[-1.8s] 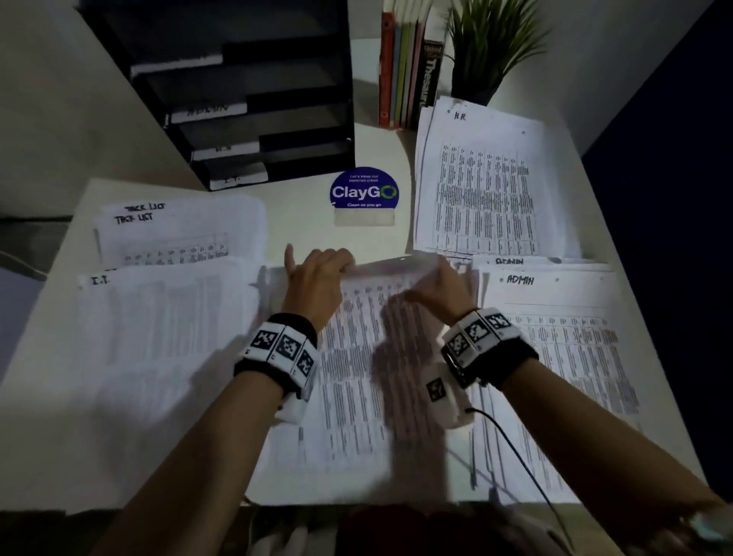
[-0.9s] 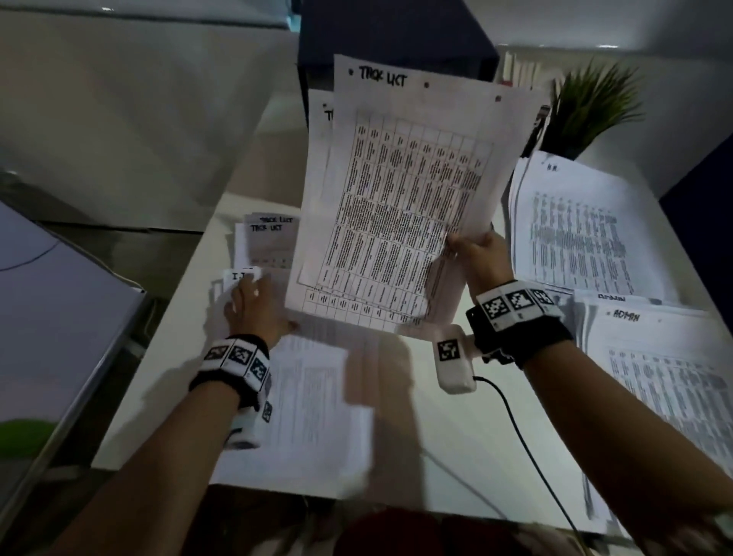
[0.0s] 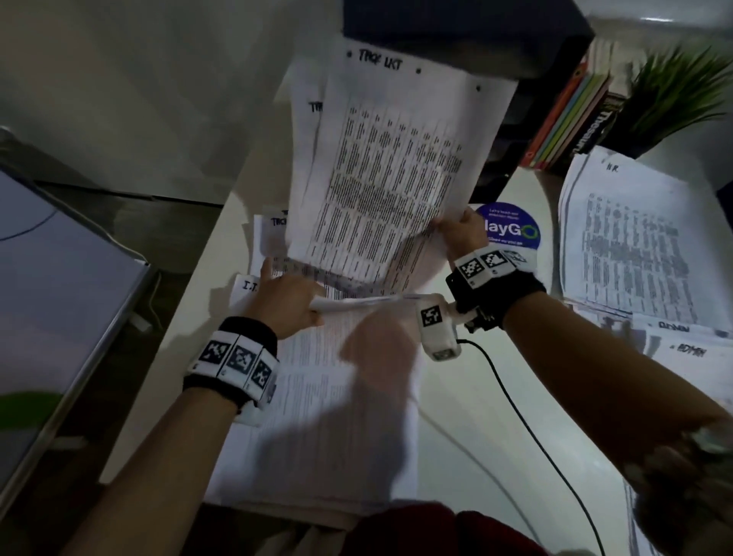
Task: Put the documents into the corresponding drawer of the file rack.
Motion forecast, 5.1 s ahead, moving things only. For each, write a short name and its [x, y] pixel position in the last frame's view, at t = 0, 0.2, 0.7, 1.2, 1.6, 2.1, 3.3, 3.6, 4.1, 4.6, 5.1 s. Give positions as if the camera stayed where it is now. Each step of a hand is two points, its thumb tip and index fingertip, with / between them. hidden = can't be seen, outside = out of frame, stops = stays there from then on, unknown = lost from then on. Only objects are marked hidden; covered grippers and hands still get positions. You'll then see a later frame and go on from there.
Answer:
few printed sheets labelled Task List: [389, 178] [361, 234] [347, 255] [347, 248] hidden hidden hidden hidden hidden hidden hidden
paper stack labelled I.T.: [326, 401] [325, 405] [321, 404] [341, 401] [436, 386] [665, 284] [732, 411] outside [710, 338] [544, 301] [459, 256]
left hand: [324, 314]/[318, 304] [325, 315]/[317, 297] [317, 317]/[304, 311] [331, 305]/[318, 290] [358, 276]/[299, 252] [522, 256]/[456, 233] [523, 267]/[534, 264] [579, 221]/[566, 213] [524, 266]/[514, 249] [442, 283]/[419, 225] [398, 251]/[384, 213]
right hand: [429, 222]/[436, 211] [405, 276]/[410, 275] [398, 296]/[397, 295] [436, 278]/[411, 300] [478, 364]/[494, 374] [677, 284]/[714, 279] outside outside [709, 317]/[723, 286] [588, 287]/[580, 281] [506, 252]/[494, 247]

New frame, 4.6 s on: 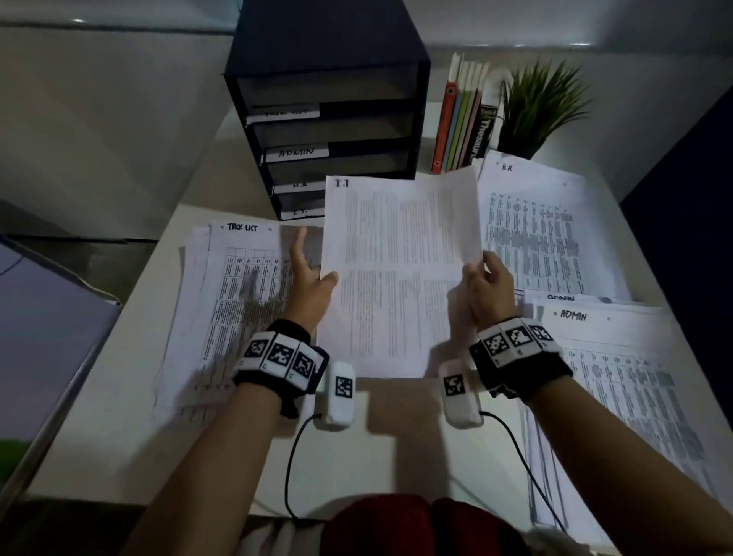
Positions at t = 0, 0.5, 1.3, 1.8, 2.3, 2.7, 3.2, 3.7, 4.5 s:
paper stack labelled I.T.: [399, 275] [356, 259] [346, 217] hidden hidden hidden hidden hidden hidden
paper stack labelled Task List: [231, 315] [231, 315] [231, 315] [231, 315] [231, 315] [274, 320] [293, 300] [320, 136] [342, 240]
left hand: [336, 275]/[310, 226] [306, 253]/[296, 223] [300, 248]/[286, 225] [307, 265]/[284, 229] [253, 267]/[182, 248] [247, 291]/[178, 300] [254, 281]/[217, 314] [240, 168]/[235, 159] [273, 212]/[271, 199]
right hand: [467, 267]/[461, 263] [412, 248]/[403, 245] [392, 219]/[384, 213] unknown

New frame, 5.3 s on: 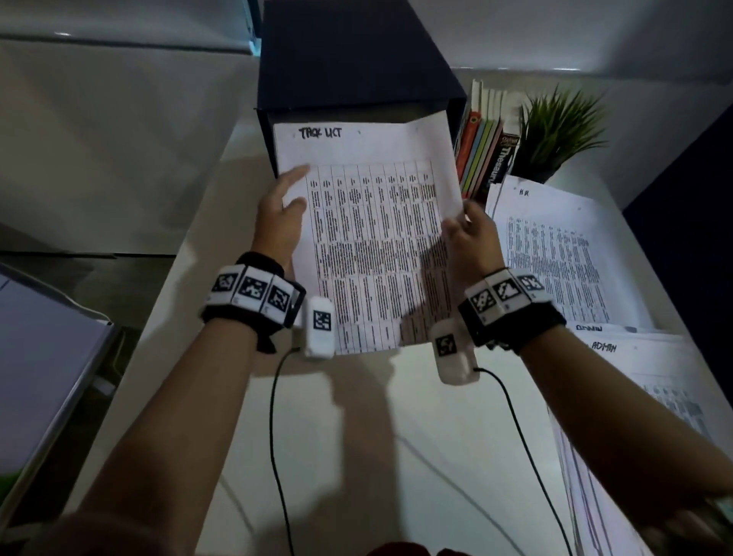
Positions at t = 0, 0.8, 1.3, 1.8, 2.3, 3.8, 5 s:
paper stack labelled Task List: [372, 235] [370, 152] [346, 126] [356, 121] stops
paper stack labelled Admin: [641, 395] [641, 395] [641, 395] [641, 395] [587, 437] [483, 299] [372, 262]
left hand: [299, 200]/[300, 161] [281, 168]/[282, 150] [276, 195]/[281, 156] [389, 261]/[403, 261] [558, 375]/[510, 370] [444, 291]/[447, 280] [297, 216]/[280, 192]
right hand: [447, 223]/[440, 218] [437, 176]/[441, 170] [413, 104]/[414, 114] [484, 245]/[471, 244] [651, 403]/[668, 380] [586, 320]/[598, 298] [440, 241]/[443, 231]

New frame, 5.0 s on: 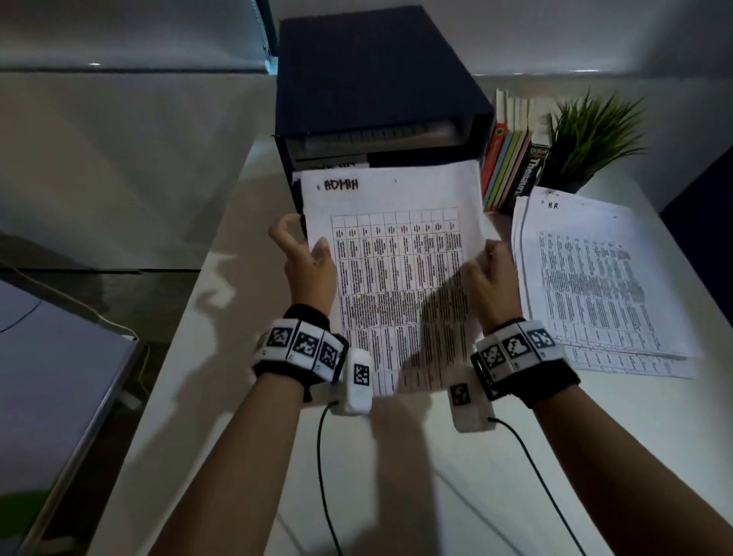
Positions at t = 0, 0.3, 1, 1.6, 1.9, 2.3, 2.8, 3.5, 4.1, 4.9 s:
paper stack labelled Admin: [395, 281] [388, 279] [388, 201] [381, 177] [375, 180] stops
paper stack labelled H.R.: [596, 281] [596, 281] [596, 281] [596, 281] [596, 281] [596, 281] [591, 283] [579, 165] [443, 278] [414, 317]
left hand: [318, 240]/[300, 217] [318, 234]/[320, 207] [299, 232]/[289, 213] [323, 232]/[297, 206] [430, 245]/[428, 229] [554, 313]/[527, 279] [556, 323]/[536, 282] [478, 208]/[480, 196] [371, 258]/[372, 248] [344, 297]/[324, 283]
right hand: [468, 261]/[471, 250] [463, 256]/[450, 251] [450, 206]/[450, 210] [433, 190]/[421, 183] [543, 240]/[535, 233] [669, 310]/[675, 315] [626, 297]/[639, 304] [640, 259]/[666, 225] [530, 285]/[546, 282] [484, 318]/[493, 322]

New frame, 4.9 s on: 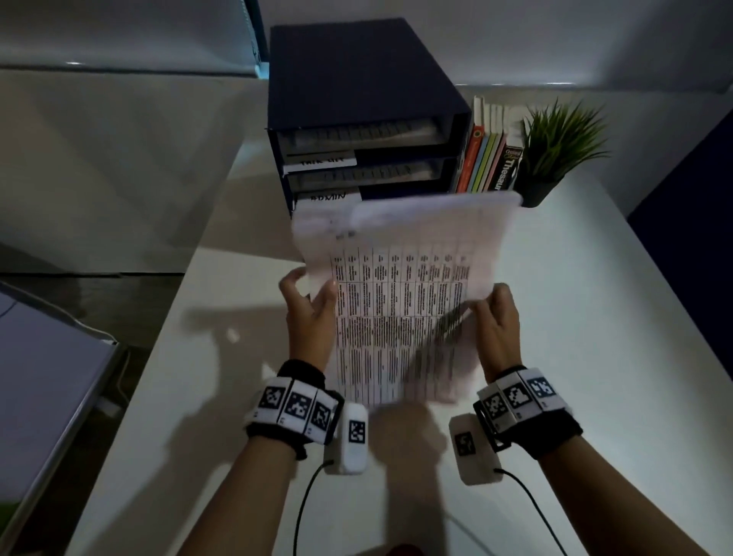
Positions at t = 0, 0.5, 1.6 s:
paper stack labelled H.R.: [401, 300] [382, 311] [360, 212]
left hand: [334, 282]/[315, 269] [336, 280]/[325, 248] [346, 322]/[331, 285]
right hand: [466, 301]/[473, 304] [454, 299]/[443, 291] [412, 189]/[413, 202]

